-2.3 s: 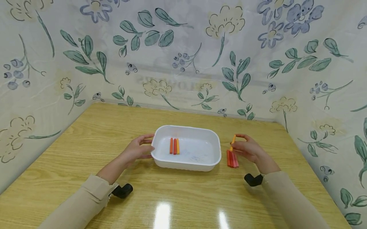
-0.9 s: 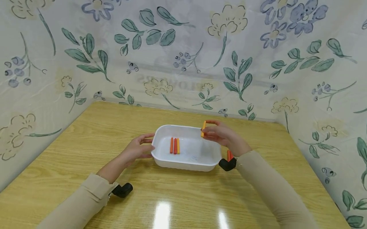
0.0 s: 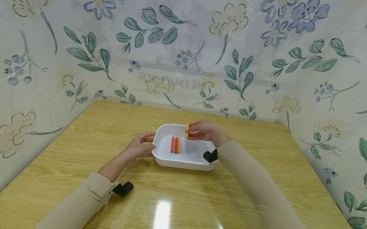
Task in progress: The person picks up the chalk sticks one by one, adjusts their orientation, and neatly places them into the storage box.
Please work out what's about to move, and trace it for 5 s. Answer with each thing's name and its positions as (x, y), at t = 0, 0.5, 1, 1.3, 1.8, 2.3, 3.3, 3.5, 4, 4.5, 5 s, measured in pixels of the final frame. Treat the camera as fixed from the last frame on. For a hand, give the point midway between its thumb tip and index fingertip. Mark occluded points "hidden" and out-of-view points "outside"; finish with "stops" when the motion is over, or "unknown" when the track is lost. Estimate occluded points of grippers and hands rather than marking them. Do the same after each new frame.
yellow chalk stick: (187, 130) (184, 138) (182, 143) stops
right hand: (178, 128) (173, 138) (172, 144) (173, 140) (176, 129) (185, 127) (210, 137) (215, 141) (224, 147) (227, 152) (225, 155)

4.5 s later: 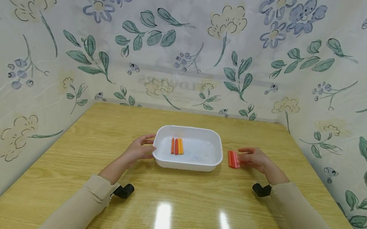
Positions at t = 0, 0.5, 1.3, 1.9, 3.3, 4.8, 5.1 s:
light pink chalk stick: (237, 159) (237, 159) (239, 153) (236, 145) (210, 132) (186, 139) (185, 143)
right hand: (228, 153) (226, 156) (228, 150) (225, 141) (199, 130) (175, 139) (175, 144)

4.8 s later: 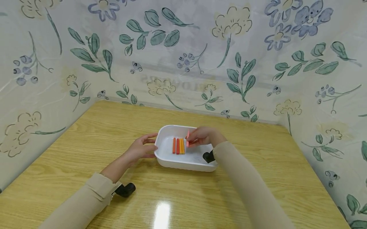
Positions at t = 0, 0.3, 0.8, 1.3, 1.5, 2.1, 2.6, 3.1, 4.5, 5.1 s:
pink chalk stick: (236, 161) (236, 161) (236, 161) (236, 161) (236, 161) (236, 161) (236, 161) (236, 161) (238, 152) (233, 142)
right hand: (177, 139) (176, 144) (177, 143) (183, 129) (187, 128) (207, 134) (222, 142) (227, 150) (228, 148) (224, 138)

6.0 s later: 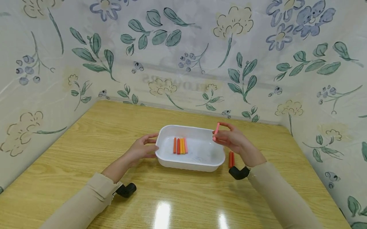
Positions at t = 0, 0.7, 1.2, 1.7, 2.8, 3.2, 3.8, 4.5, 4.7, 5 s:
pink chalk stick: (216, 131) (198, 126) (191, 133) (190, 142) (190, 146) stops
right hand: (207, 127) (188, 123) (180, 132) (179, 142) (182, 141) (185, 134) (193, 128) (215, 133) (220, 137) (225, 144)

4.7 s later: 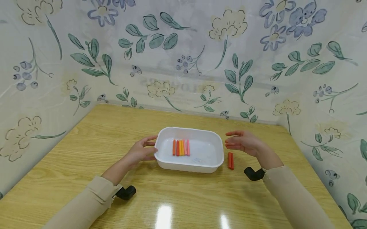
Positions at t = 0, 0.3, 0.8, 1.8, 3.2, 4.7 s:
red chalk stick: (232, 161) (232, 161) (232, 161) (233, 160) (225, 138) (194, 135)
right hand: (217, 137) (222, 144) (224, 152) (222, 157) (215, 133) (184, 133)

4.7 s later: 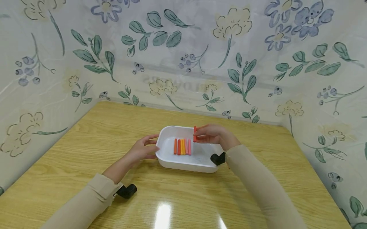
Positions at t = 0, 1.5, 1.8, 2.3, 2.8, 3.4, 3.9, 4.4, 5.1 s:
red chalk stick: (195, 134) (194, 146) stops
orange chalk stick: (231, 160) (231, 160) (231, 160) (231, 160) (231, 160) (231, 160) (231, 160) (232, 158) (234, 151)
right hand: (185, 132) (184, 137) (186, 131) (194, 126) (208, 130) (223, 139) (223, 150) (220, 156) (224, 146)

